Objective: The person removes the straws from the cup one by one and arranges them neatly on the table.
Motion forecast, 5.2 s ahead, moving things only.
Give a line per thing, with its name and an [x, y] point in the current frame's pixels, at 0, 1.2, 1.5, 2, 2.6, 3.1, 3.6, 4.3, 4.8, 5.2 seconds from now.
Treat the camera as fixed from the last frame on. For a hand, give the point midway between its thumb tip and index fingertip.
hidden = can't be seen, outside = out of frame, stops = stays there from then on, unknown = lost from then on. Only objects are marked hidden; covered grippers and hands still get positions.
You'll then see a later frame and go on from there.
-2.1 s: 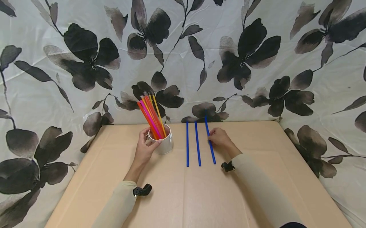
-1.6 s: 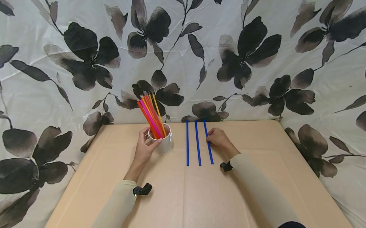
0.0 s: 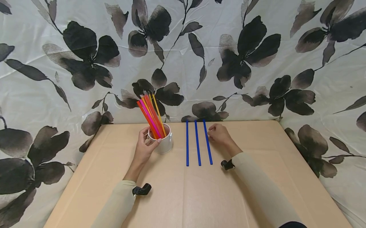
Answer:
right hand: [208, 131] [185, 119] [179, 119] [171, 120] [163, 121] [157, 123] [154, 125] [150, 127] [152, 128] [153, 122]

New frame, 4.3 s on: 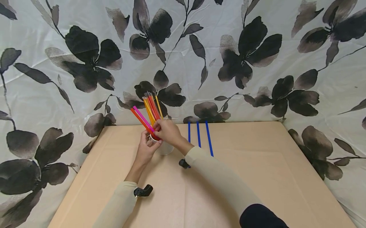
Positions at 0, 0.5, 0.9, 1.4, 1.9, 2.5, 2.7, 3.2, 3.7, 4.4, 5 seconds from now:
pink straw: [148, 125] [150, 124] [155, 119] [157, 114] [159, 112] [165, 107] [168, 105] [176, 104] [190, 108] [203, 114] [210, 120]
right hand: [152, 131] [153, 131] [155, 125] [156, 119] [156, 116] [163, 109] [166, 107] [175, 103] [188, 106] [202, 113] [208, 118]

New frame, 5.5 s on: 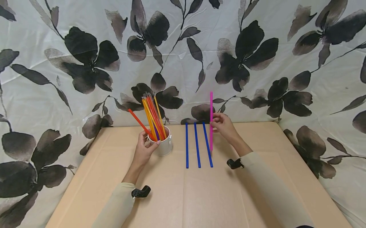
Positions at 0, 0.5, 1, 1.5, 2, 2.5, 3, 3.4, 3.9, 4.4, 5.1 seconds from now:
pink straw: [212, 122] [213, 127] [216, 131] [213, 137] [213, 140] [213, 143] [213, 145] stops
right hand: [211, 119] [213, 123] [216, 127] [217, 132] [217, 136] [217, 138] [216, 141] stops

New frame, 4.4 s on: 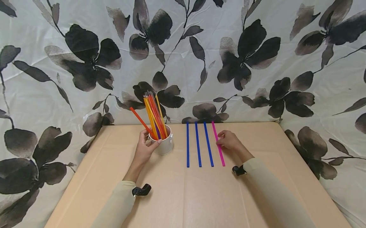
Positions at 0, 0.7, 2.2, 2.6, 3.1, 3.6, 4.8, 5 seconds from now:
pink straw: [218, 144] [221, 145] [226, 149] stops
right hand: [217, 140] [217, 138] [207, 128] [199, 122] [187, 121] [176, 121] [150, 130] [148, 131]

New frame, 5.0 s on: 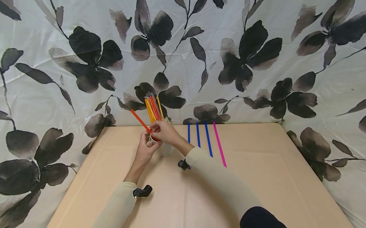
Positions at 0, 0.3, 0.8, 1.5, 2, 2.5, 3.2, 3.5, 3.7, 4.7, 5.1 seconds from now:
red-orange straw: [147, 128] [147, 129] [149, 127] [162, 108] [172, 103] [187, 109] [213, 118] [221, 123] [225, 125] [232, 138] [231, 140]
right hand: [149, 132] [149, 133] [150, 131] [161, 110] [170, 105] [186, 108] [212, 116] [220, 120] [224, 122] [231, 134] [230, 136]

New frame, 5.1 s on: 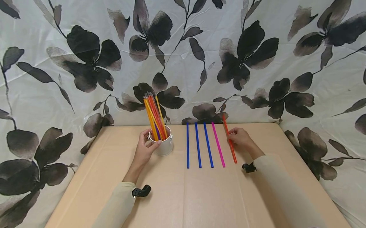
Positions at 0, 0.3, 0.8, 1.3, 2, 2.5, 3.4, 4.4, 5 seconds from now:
right hand: [228, 136] [228, 137] [227, 137] [226, 137] [226, 136] [226, 129] [202, 123] [170, 121] [157, 126]

